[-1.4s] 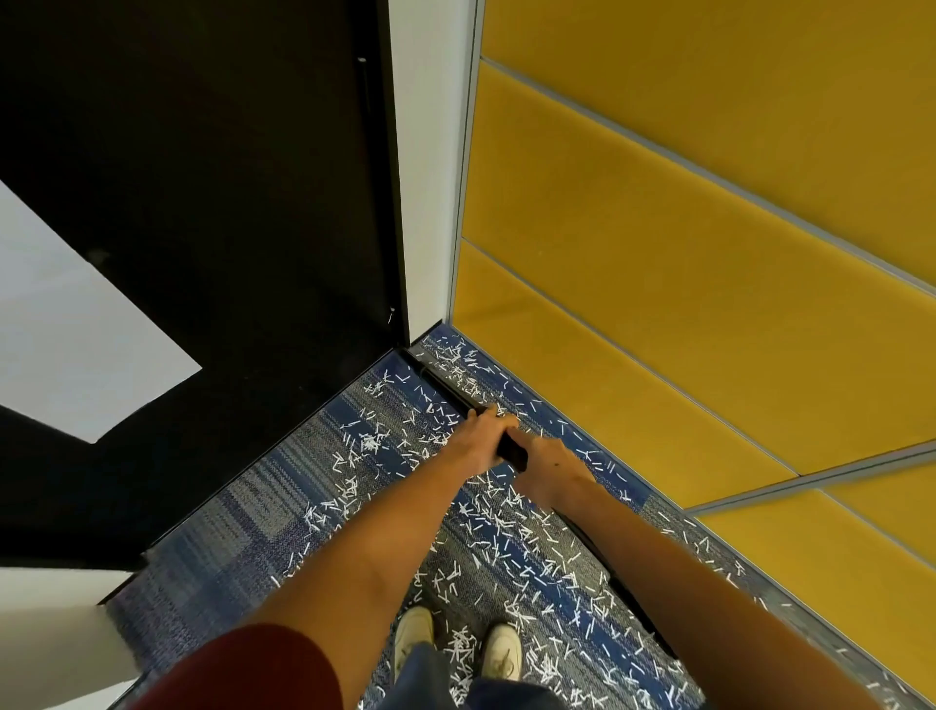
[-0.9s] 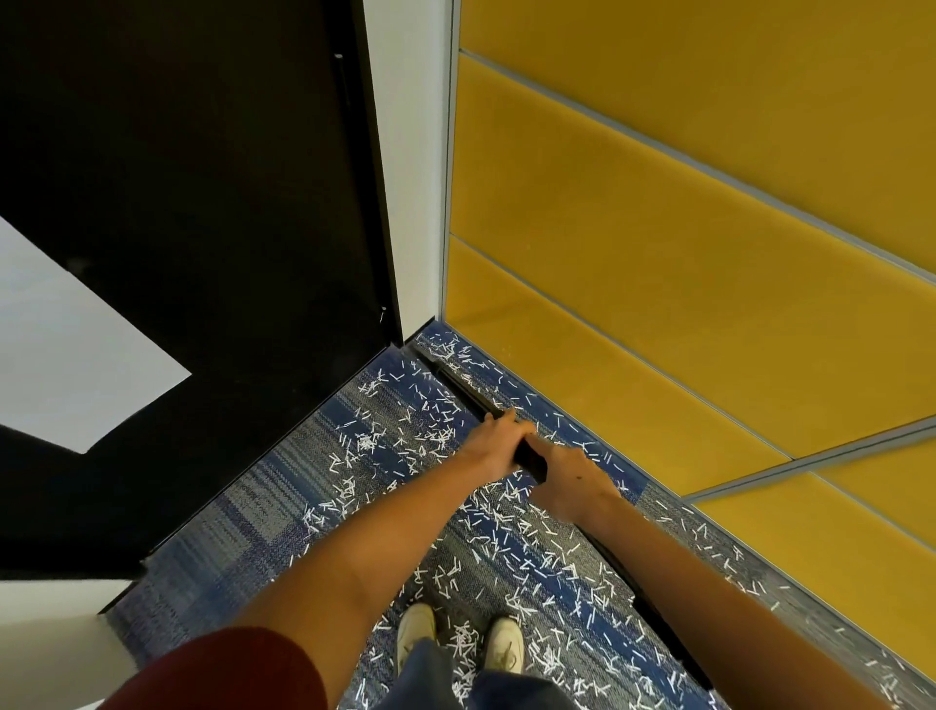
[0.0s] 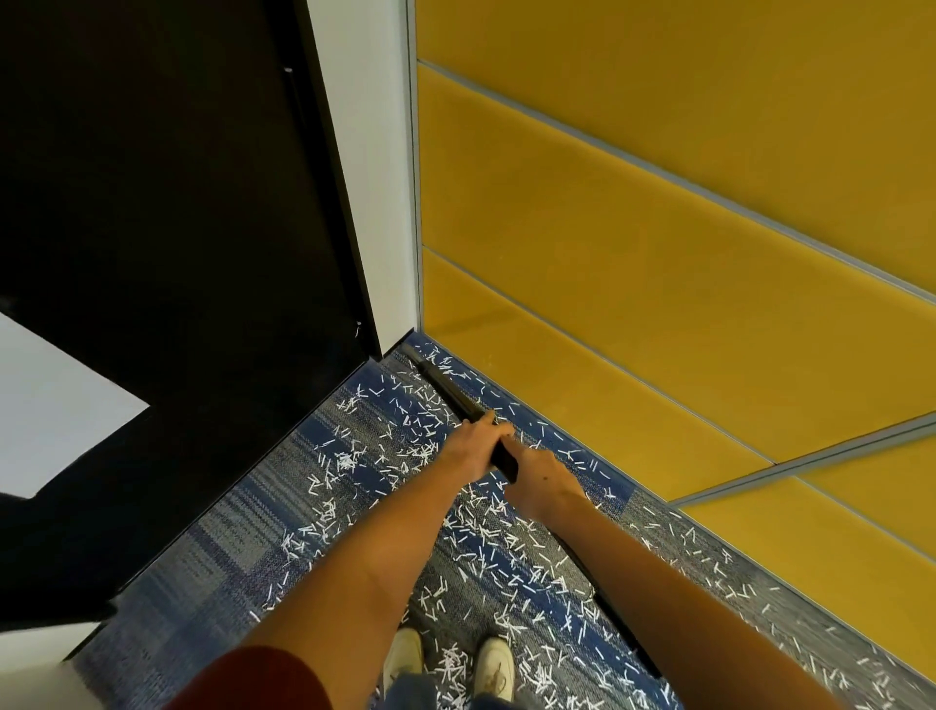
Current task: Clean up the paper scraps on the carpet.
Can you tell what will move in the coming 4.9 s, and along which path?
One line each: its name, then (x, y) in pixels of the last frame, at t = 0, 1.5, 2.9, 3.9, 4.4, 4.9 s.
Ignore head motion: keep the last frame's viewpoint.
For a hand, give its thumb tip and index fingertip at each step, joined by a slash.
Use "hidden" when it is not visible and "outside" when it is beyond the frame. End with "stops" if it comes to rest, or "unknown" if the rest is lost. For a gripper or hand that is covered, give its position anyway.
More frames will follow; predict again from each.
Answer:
black vacuum wand with crevice nozzle: (505, 461) (493, 511) (513, 527) (515, 518) (482, 504) (496, 503)
left hand: (486, 457)/(508, 432) (478, 505)/(501, 474) (492, 518)/(517, 490) (496, 508)/(520, 480) (466, 490)/(486, 456) (481, 494)/(504, 467)
right hand: (516, 487)/(500, 443) (509, 544)/(490, 488) (527, 564)/(510, 510) (531, 556)/(513, 508) (492, 540)/(478, 491) (506, 536)/(492, 491)

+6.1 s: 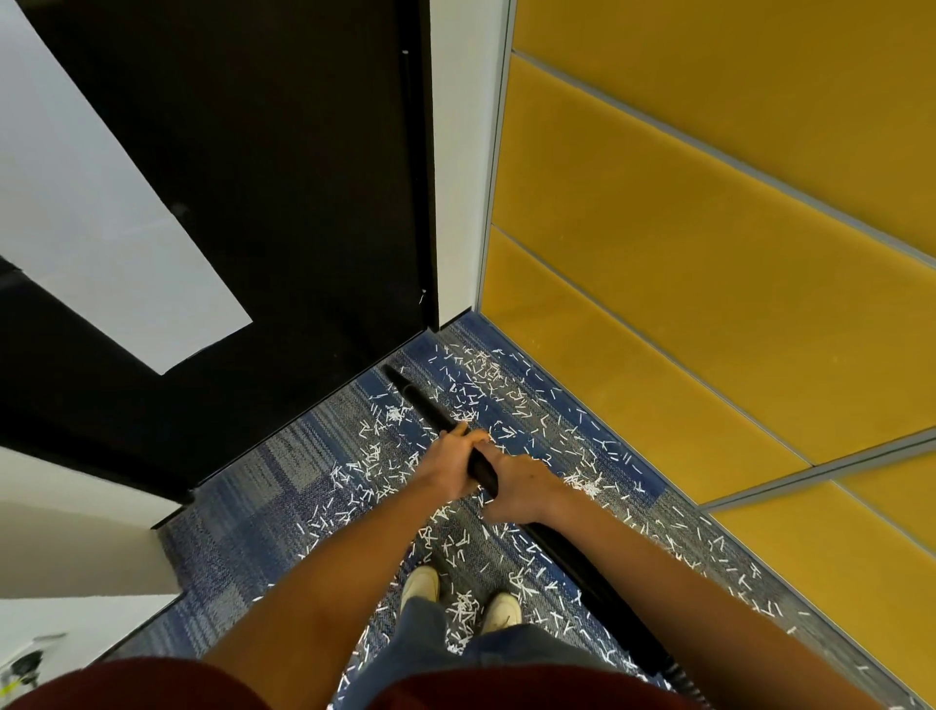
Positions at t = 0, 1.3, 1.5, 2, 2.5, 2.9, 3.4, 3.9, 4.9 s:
black vacuum wand with crevice nozzle: (483, 471) (536, 485) (546, 481) (514, 458) (515, 437) (530, 438) (501, 454) (519, 473) (528, 470)
left hand: (472, 475)/(487, 441) (526, 483)/(544, 446) (538, 479)/(557, 444) (503, 457)/(521, 426) (505, 437)/(522, 403) (524, 433)/(540, 405) (495, 453)/(507, 427) (515, 476)/(524, 453) (515, 471)/(532, 452)
right hand: (489, 518)/(473, 440) (547, 520)/(540, 459) (556, 519)/(550, 455) (532, 487)/(516, 437) (526, 466)/(516, 417) (541, 466)/(532, 418) (516, 481)/(501, 436) (536, 509)/(521, 455) (549, 504)/(528, 450)

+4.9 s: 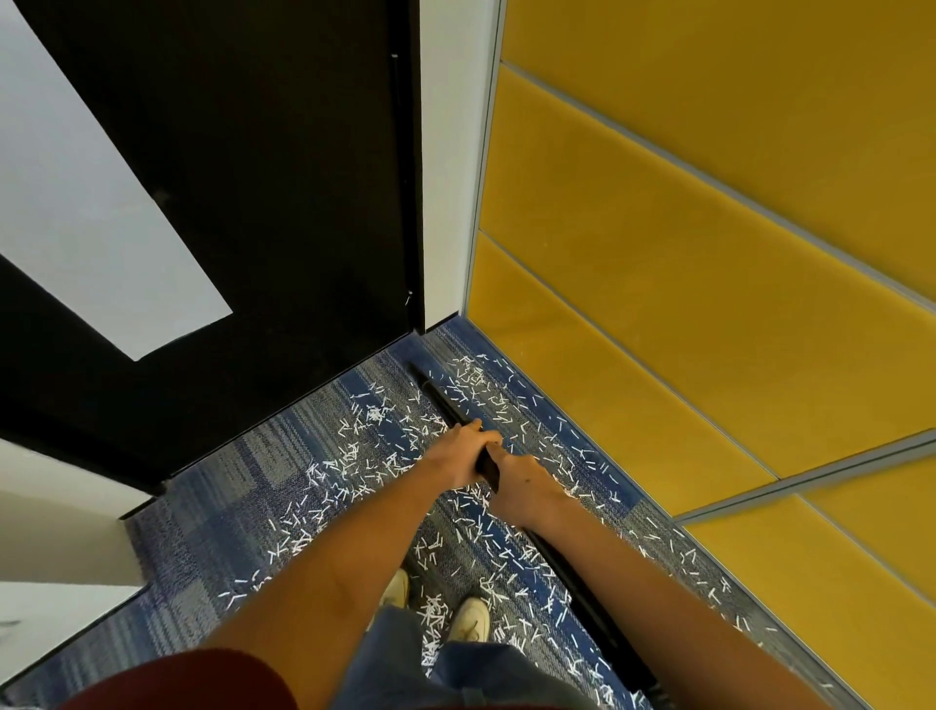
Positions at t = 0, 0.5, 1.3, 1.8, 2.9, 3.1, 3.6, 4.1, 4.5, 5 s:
black vacuum wand with crevice nozzle: (487, 467) (448, 512) (360, 582) (432, 566) (463, 574) (486, 566) (502, 554) (514, 538) (528, 513) (544, 483)
left hand: (475, 468)/(494, 450) (444, 503)/(453, 480) (356, 570)/(372, 548) (427, 562)/(448, 512) (459, 567)/(469, 537) (478, 555)/(495, 528) (493, 539)/(510, 515) (506, 530)/(520, 491) (521, 508)/(536, 469) (534, 479)/(549, 457)
right hand: (503, 499)/(488, 446) (460, 549)/(445, 487) (355, 636)/(346, 566) (443, 619)/(432, 560) (475, 627)/(460, 555) (499, 619)/(489, 556) (526, 600)/(506, 531) (533, 583)/(515, 512) (548, 554)/(533, 494) (560, 518)/(545, 464)

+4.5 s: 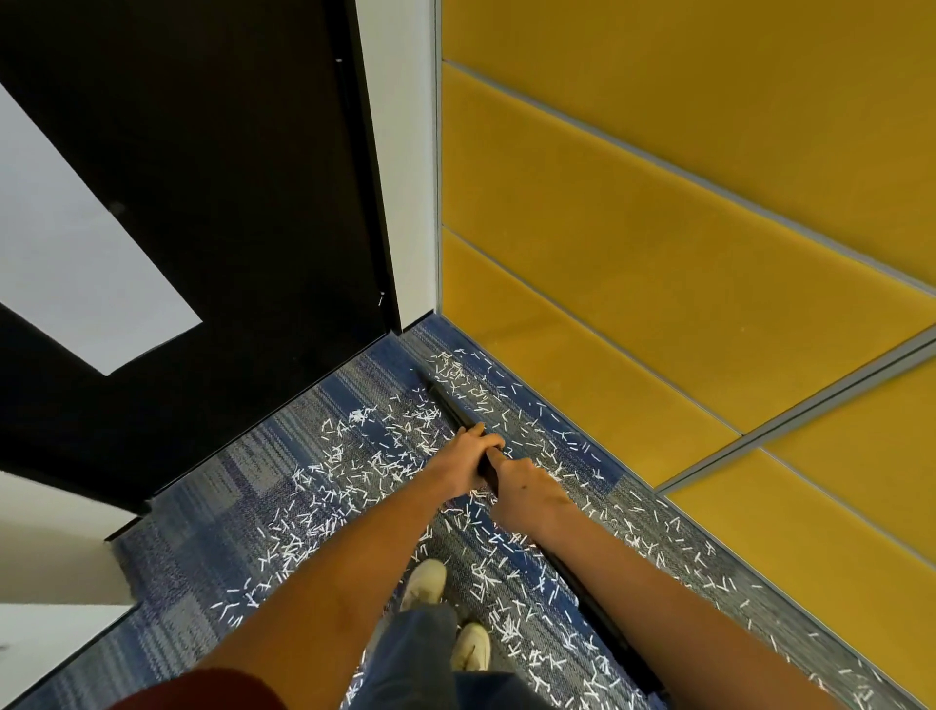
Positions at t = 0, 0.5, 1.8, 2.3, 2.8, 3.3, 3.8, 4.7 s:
black vacuum wand with crevice nozzle: (488, 473) (502, 444) (497, 434) (510, 436) (536, 441) (559, 467) (589, 516) (544, 508)
left hand: (483, 471)/(497, 435) (494, 443)/(508, 422) (494, 434)/(514, 414) (502, 436)/(522, 416) (520, 438)/(550, 424) (546, 476)/(572, 458) (574, 523)/(602, 506) (537, 519)/(558, 501)
right hand: (504, 504)/(490, 453) (514, 471)/(500, 425) (509, 460)/(502, 417) (520, 460)/(512, 415) (547, 465)/(541, 421) (569, 497)/(565, 444) (597, 554)/(598, 498) (558, 545)/(552, 493)

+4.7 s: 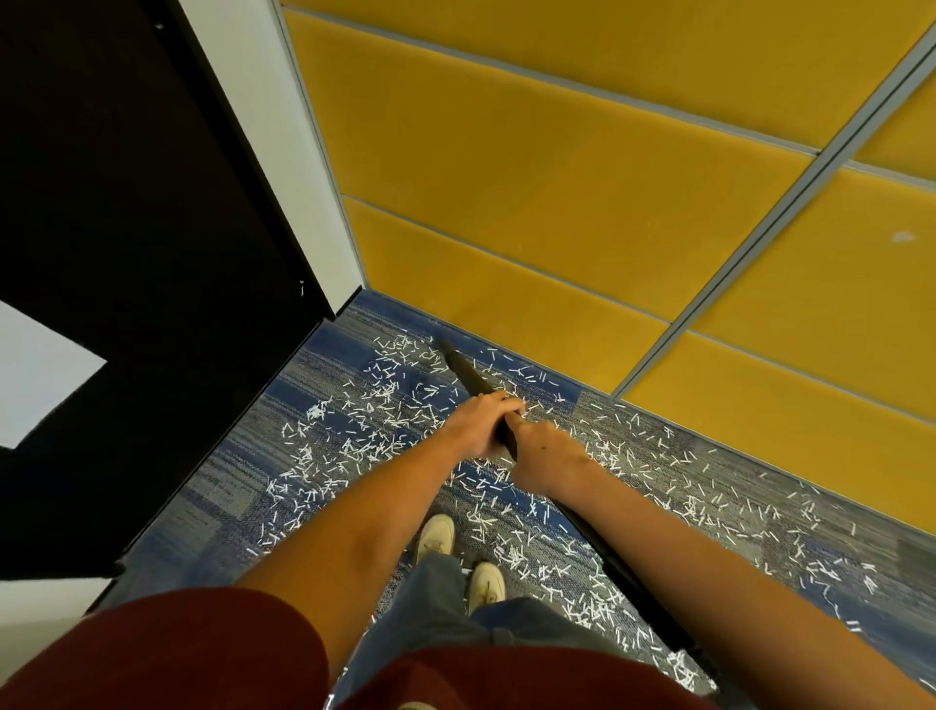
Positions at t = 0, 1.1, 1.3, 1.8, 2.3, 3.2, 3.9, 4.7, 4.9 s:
black vacuum wand with crevice nozzle: (506, 436) (451, 402) (460, 395) (469, 400) (518, 429) (460, 451) (506, 431) (498, 471) (473, 482)
left hand: (503, 448)/(518, 426) (446, 405)/(457, 371) (455, 395)/(467, 360) (466, 406)/(479, 386) (509, 438)/(526, 417) (460, 456)/(465, 433) (499, 437)/(514, 416) (497, 472)/(500, 453) (476, 484)/(474, 465)
right hand: (525, 463)/(509, 420) (465, 425)/(447, 386) (476, 416)/(458, 378) (487, 422)/(468, 382) (532, 461)/(518, 407) (479, 482)/(458, 438) (522, 461)/(504, 412) (525, 503)/(493, 451) (495, 516)/(467, 466)

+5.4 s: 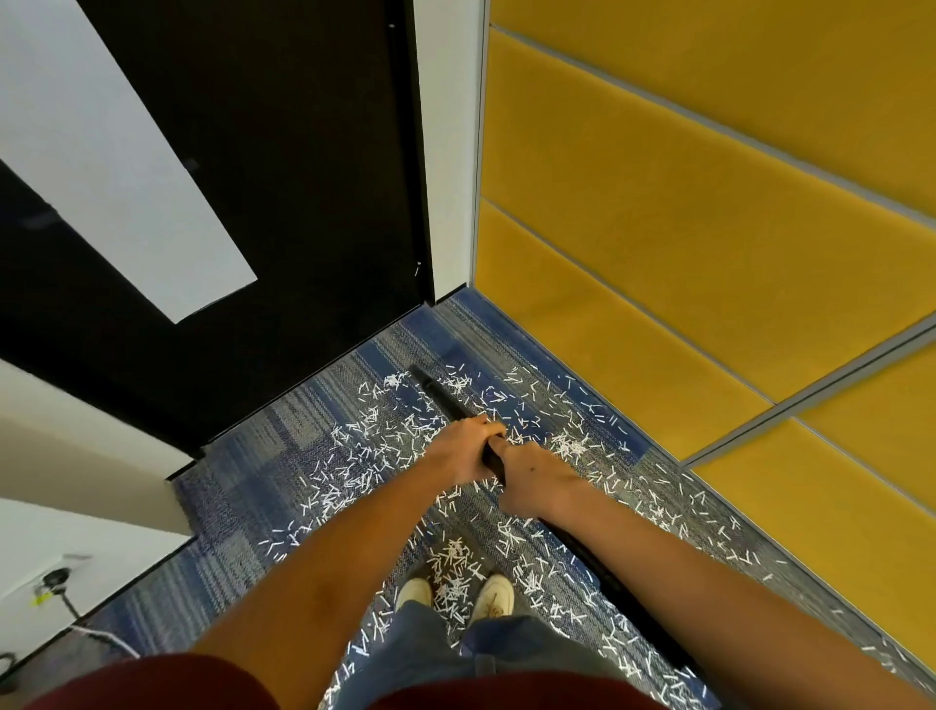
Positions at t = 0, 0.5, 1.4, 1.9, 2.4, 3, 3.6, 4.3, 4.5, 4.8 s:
black vacuum wand with crevice nozzle: (493, 461) (450, 457) (394, 489) (421, 506) (458, 510) (460, 506) (453, 489) (451, 507) (431, 515) (432, 507)
left hand: (492, 463)/(501, 440) (449, 455)/(460, 432) (396, 488)/(395, 468) (422, 499)/(420, 472) (457, 508)/(461, 479) (457, 502)/(455, 481) (448, 487)/(457, 464) (452, 502)/(452, 484) (431, 505)/(428, 490) (431, 499)/(431, 482)
right hand: (511, 490)/(492, 446) (467, 485)/(446, 439) (397, 523)/(386, 473) (421, 537)/(399, 472) (475, 543)/(452, 491) (479, 534)/(444, 477) (464, 525)/(447, 472) (468, 541)/(435, 481) (445, 545)/(414, 491) (444, 541)/(414, 481)

